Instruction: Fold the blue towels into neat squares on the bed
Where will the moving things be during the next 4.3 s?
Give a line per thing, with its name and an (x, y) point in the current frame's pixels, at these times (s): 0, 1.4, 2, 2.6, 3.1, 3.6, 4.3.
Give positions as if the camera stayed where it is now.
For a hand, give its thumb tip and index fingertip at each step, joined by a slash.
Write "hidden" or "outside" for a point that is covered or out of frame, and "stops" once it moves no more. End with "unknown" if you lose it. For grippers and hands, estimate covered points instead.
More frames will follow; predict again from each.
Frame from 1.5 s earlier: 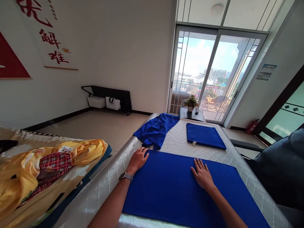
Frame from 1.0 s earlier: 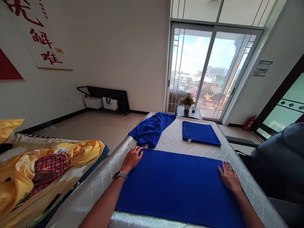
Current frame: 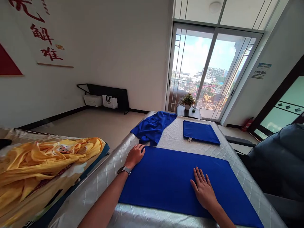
blue towel: (183, 182) (183, 182) (178, 177) (178, 177) (170, 178) (159, 180) (153, 179)
left hand: (145, 149)/(146, 146) (147, 148)/(148, 145) (257, 227)/(245, 217) (260, 227)/(256, 225) (191, 194)/(191, 194) (122, 191)/(122, 196) (108, 194)/(110, 192)
right hand: (191, 181)/(194, 170) (228, 161)/(227, 161) (227, 162)/(227, 161) (228, 161)/(227, 161) (205, 146)/(207, 147) (153, 140)/(150, 138) (138, 148)/(135, 147)

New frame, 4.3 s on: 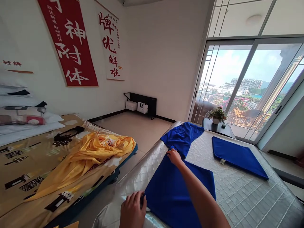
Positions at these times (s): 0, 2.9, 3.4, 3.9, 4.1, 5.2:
blue towel: (178, 193) (216, 205) (217, 203) outside outside (224, 200)
left hand: (145, 196)/(145, 194) (180, 206)/(181, 207) (184, 209)/(184, 204) (196, 186)/(190, 176) (203, 163)/(197, 159) (190, 202)/(187, 206)
right hand: (168, 155)/(166, 154) outside unknown

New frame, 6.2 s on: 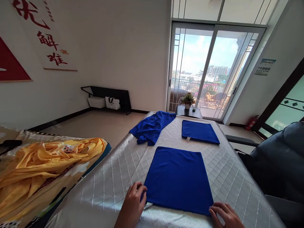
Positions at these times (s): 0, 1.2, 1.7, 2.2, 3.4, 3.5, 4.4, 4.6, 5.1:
left hand: (147, 191)/(150, 191) (166, 185)/(163, 170) (183, 177)/(179, 163) (160, 174)/(155, 162) (163, 153)/(159, 146) (163, 153)/(160, 146) (164, 152)/(160, 145) (181, 154)/(176, 146) (177, 156)/(173, 149)

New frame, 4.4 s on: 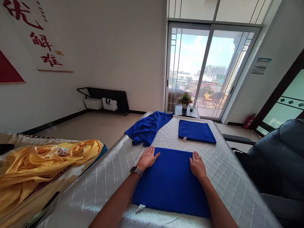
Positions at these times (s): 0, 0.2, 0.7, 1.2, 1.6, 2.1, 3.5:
left hand: (160, 153)/(156, 147) (176, 155)/(171, 147) (173, 157)/(169, 149) (160, 155)/(156, 148) (160, 155)/(156, 147) (160, 154)/(156, 147) (153, 169)/(149, 158)
right hand: (191, 159)/(194, 152) (191, 159)/(194, 153) (191, 159)/(194, 152) (191, 160)/(193, 153) (190, 161)/(194, 154) (190, 165)/(194, 158) (192, 179)/(195, 168)

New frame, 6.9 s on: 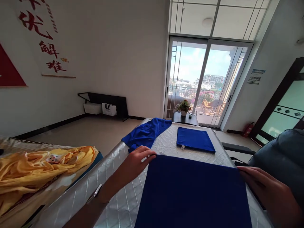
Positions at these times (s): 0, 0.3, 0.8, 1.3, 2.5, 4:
blue towel: (195, 193) (199, 132) (195, 137) stops
left hand: (155, 155)/(157, 155) (177, 113)/(176, 115) (180, 139)/(181, 140) (178, 143)/(180, 143) (155, 149)/(153, 147) (133, 142)/(133, 140)
right hand: (238, 171)/(233, 163) (227, 119)/(227, 120) (213, 144)/(211, 144) (214, 150)/(212, 149) (204, 151)/(204, 146) (183, 173)/(183, 174)

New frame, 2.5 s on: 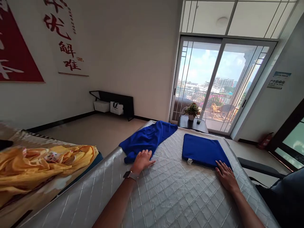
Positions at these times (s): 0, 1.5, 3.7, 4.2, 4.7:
blue towel: (144, 141) (142, 143) (188, 220) outside outside
left hand: (156, 161)/(155, 158) (132, 148)/(132, 145) (152, 164)/(152, 163) outside (127, 196)/(129, 195)
right hand: (217, 169)/(217, 161) (191, 204)/(190, 203) outside unknown

